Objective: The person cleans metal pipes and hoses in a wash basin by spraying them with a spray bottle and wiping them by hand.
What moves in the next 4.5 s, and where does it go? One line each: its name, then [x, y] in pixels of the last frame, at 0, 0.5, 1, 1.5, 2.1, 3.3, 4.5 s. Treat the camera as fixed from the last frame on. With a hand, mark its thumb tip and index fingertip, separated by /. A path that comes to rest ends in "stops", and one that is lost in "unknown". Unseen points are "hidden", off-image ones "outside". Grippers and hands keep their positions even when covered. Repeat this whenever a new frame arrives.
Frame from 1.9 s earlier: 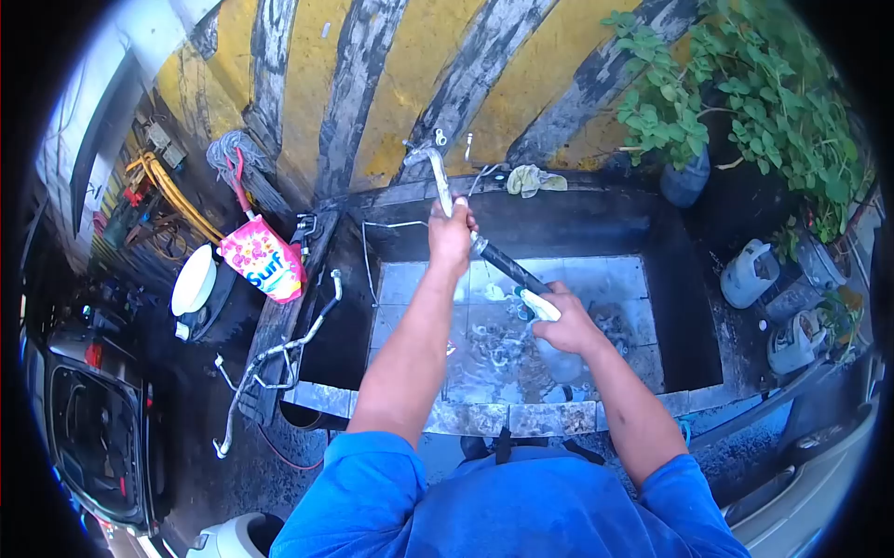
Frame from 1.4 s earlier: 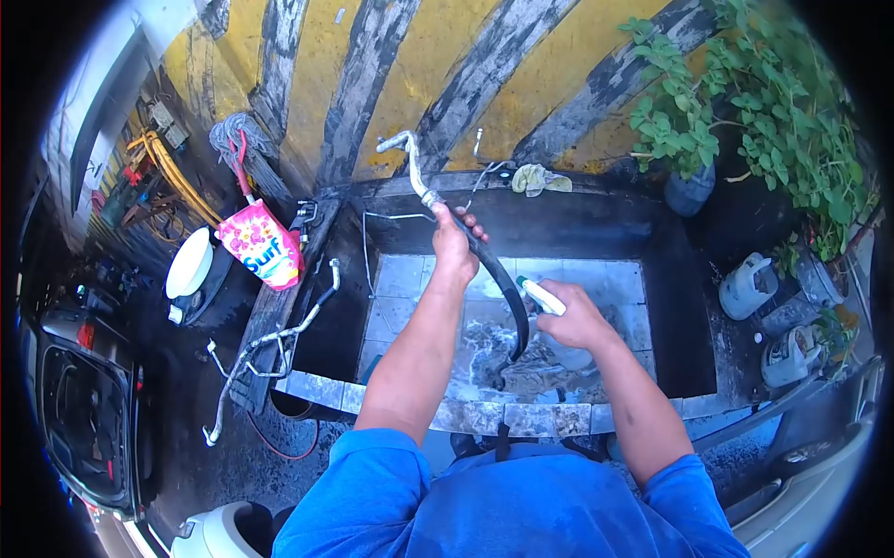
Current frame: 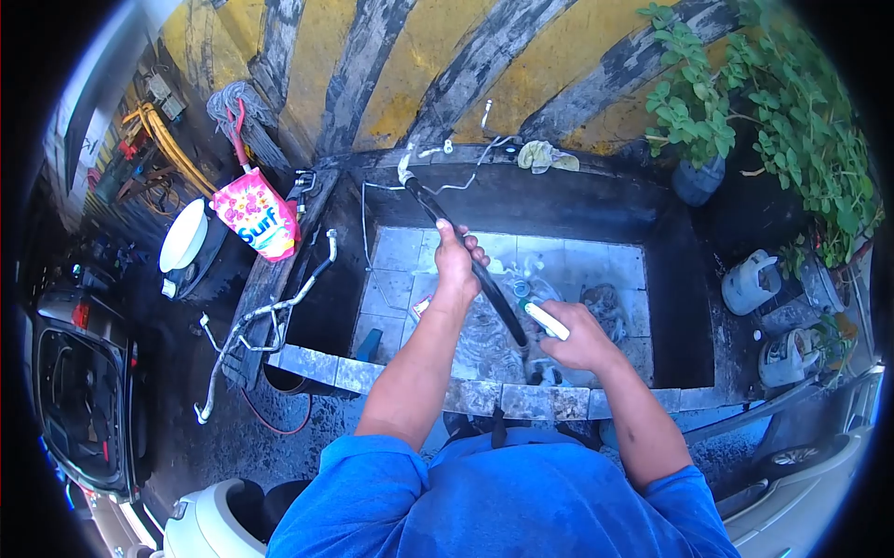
black rubber hose with metal pipe ends: [475, 268] [492, 266] [499, 267] [513, 281] [479, 257] [434, 242] [468, 237]
spray bottle with white trigger head: [567, 352] [574, 351] [610, 364] [589, 336] [596, 333] [573, 318] [588, 339]
left hand: [438, 221]/[464, 233] [439, 246]/[471, 243] [407, 212]/[413, 219] [456, 258]/[466, 262] [404, 252]/[433, 240] [456, 243]/[494, 241] [408, 226]/[416, 226]
right hand: [549, 339]/[542, 319] [560, 352]/[551, 328] [593, 358]/[580, 330] [584, 330]/[572, 313] [592, 328]/[588, 311] [554, 311]/[552, 292] [575, 336]/[577, 315]

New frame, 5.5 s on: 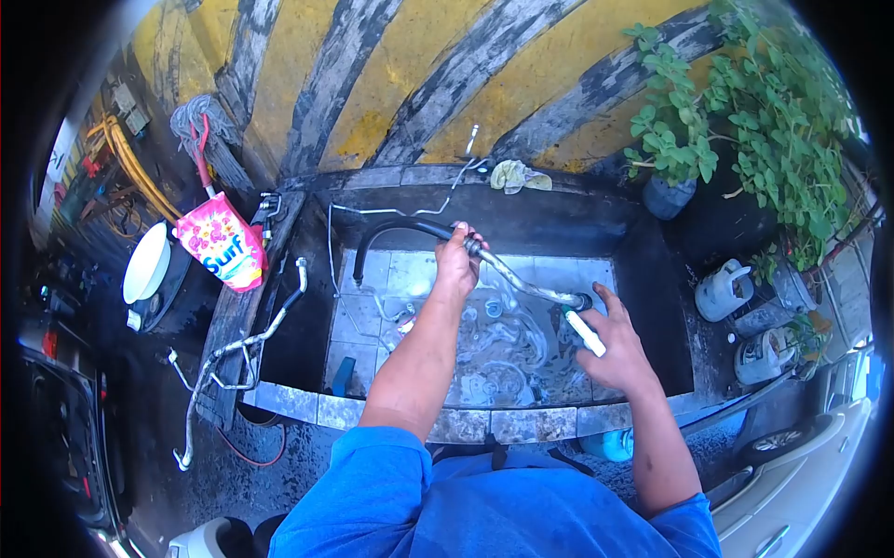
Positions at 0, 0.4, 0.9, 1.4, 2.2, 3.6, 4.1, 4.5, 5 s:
black rubber hose with metal pipe ends: [419, 226] [403, 234] [379, 258] [376, 223] [407, 205] [381, 199] [414, 196] [427, 184] [434, 183]
spray bottle with white trigger head: [598, 357] [572, 349] [566, 345] [571, 367] [560, 354] [555, 353] [532, 343] [581, 348] [603, 346]
left hand: [461, 222]/[464, 227] [455, 237]/[465, 247] [467, 257]/[481, 270] [439, 274]/[459, 271] [469, 254]/[482, 260] [440, 232]/[477, 227] [483, 237]/[496, 228] [508, 214]/[513, 241] [522, 207]/[534, 226]
right hand: [586, 349]/[581, 316] [559, 343]/[550, 310] [551, 340]/[540, 311] [551, 367]/[537, 342] [548, 351]/[547, 332] [535, 341]/[527, 299] [509, 339]/[495, 296] [564, 339]/[553, 306] [588, 339]/[584, 308]

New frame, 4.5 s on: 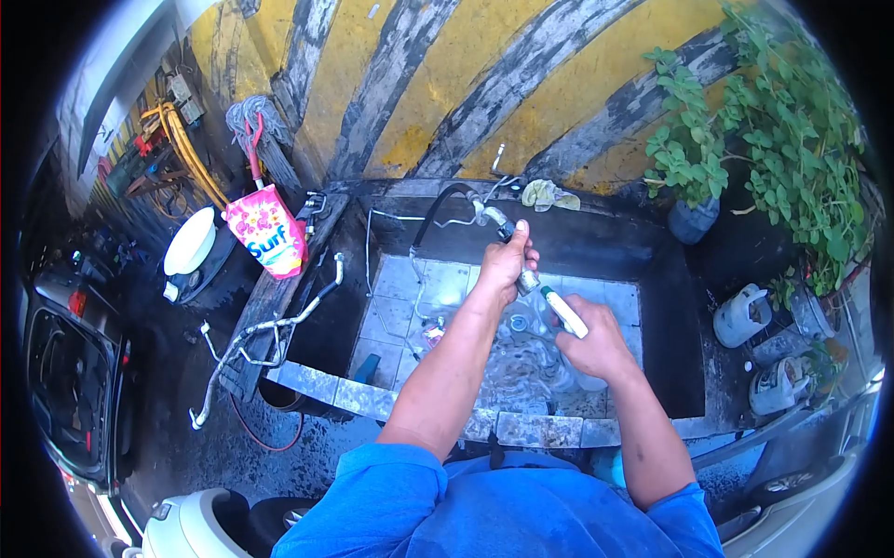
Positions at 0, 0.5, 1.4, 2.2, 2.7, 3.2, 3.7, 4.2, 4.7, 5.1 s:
black rubber hose with metal pipe ends: [454, 190] [461, 190] [503, 217] [498, 289] [477, 275] [467, 280] [463, 284] stops
spray bottle with white trigger head: [581, 346] [601, 344] [618, 326] [515, 376] [466, 382] [446, 381] [433, 380] stops
left hand: [524, 220]/[528, 246] [537, 215]/[548, 234] [460, 78]/[469, 75] [460, 303]/[465, 302] [436, 321]/[442, 324] [426, 319]/[433, 320] [419, 323]/[423, 322] [418, 321]/[421, 321] [418, 322]/[424, 324] [423, 319]/[429, 322]
right hand: [565, 335]/[558, 305] [586, 335]/[585, 307] [607, 309]/[602, 269] [496, 366]/[475, 328] [448, 372]/[433, 343] [429, 365]/[418, 334] [415, 364]/[405, 336] [417, 363]/[407, 334] stops

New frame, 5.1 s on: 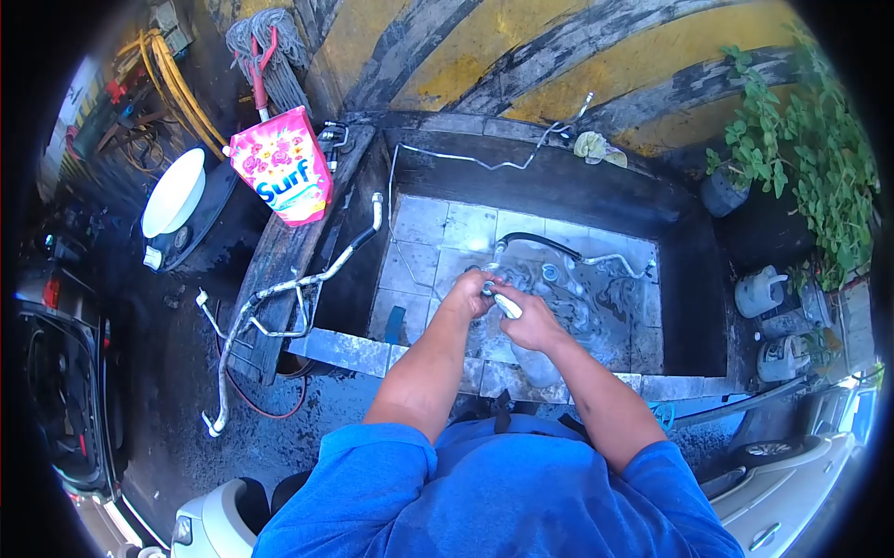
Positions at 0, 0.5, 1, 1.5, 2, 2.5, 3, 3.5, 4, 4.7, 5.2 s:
black rubber hose with metal pipe ends: [536, 239] [534, 239] [536, 237] [539, 236] [541, 234] [548, 232] [555, 231] [555, 230] [557, 228] [584, 231] [602, 238]
spray bottle with white trigger head: [528, 342] [529, 341] [536, 343] [539, 342] [538, 339] [532, 340] [532, 338] [532, 337] [533, 338] [567, 338] [617, 334]
left hand: [489, 272]/[497, 275] [490, 269]/[498, 272] [496, 268]/[502, 268] [503, 268]/[510, 268] [505, 265]/[512, 266] [498, 264]/[502, 268] [494, 264]/[499, 269] [495, 263]/[499, 269] [502, 267]/[508, 272] [528, 259]/[533, 252] [565, 250]/[560, 259]
right hand: [506, 320]/[494, 286] [510, 321]/[500, 284] [516, 318]/[507, 282] [519, 315]/[511, 277] [519, 312]/[511, 275] [508, 312]/[513, 282] [508, 314]/[508, 285] [510, 313]/[511, 287] [512, 313]/[512, 298] [552, 314]/[548, 297] [613, 319]/[605, 298]

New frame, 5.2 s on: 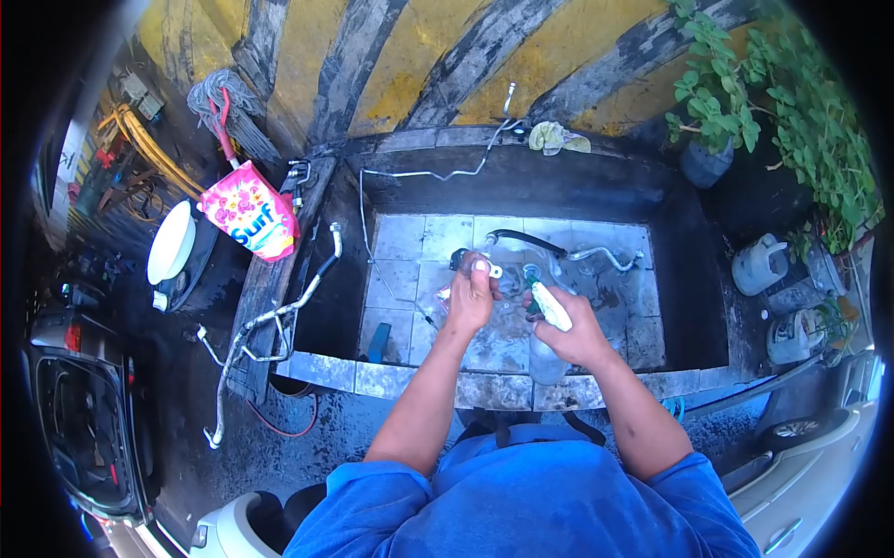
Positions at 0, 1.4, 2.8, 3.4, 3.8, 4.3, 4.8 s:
black rubber hose with metal pipe ends: [527, 237] [537, 227] [553, 226] [544, 232] [542, 244] [599, 231] [675, 188]
spray bottle with white trigger head: [549, 340] [517, 346] [530, 341] [571, 327] [711, 365] [727, 392] [742, 384]
left hand: [479, 258]/[488, 265] [471, 272]/[485, 283] [502, 262]/[513, 276] [460, 248]/[480, 263] [434, 257]/[454, 266] [551, 115]/[530, 119] [769, 40]/[740, 21]
right hand: [541, 325]/[533, 302] [498, 328]/[499, 317] [518, 321]/[519, 311] [558, 321]/[561, 303] [721, 346]/[728, 330] [743, 374]/[750, 363] [761, 367]/[769, 359]

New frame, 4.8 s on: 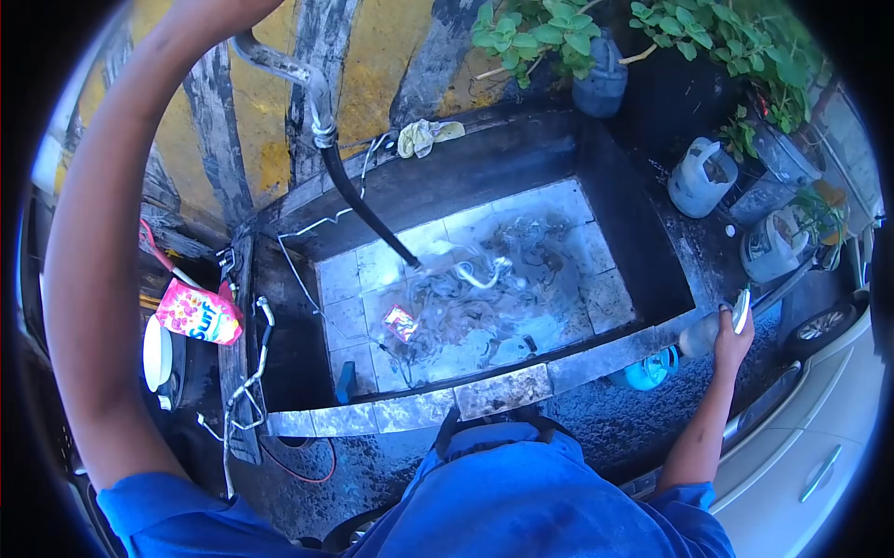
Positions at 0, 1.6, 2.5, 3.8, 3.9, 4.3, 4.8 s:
black rubber hose with metal pipe ends: [359, 206] [270, 234] [251, 254] [287, 333] [286, 347] [290, 397] [295, 365]
spray bottle with white trigger head: [710, 331] [734, 294] stops
round metal drain strainer: [464, 269] [464, 269] [464, 269] [464, 269] [464, 269] [456, 268] [528, 247]
right hand: [726, 307]/[737, 293] [569, 247]/[567, 251] [605, 237]/[600, 237] [494, 301]/[497, 294] [485, 294]/[484, 279] [462, 278]/[456, 268] [526, 245]/[528, 242]

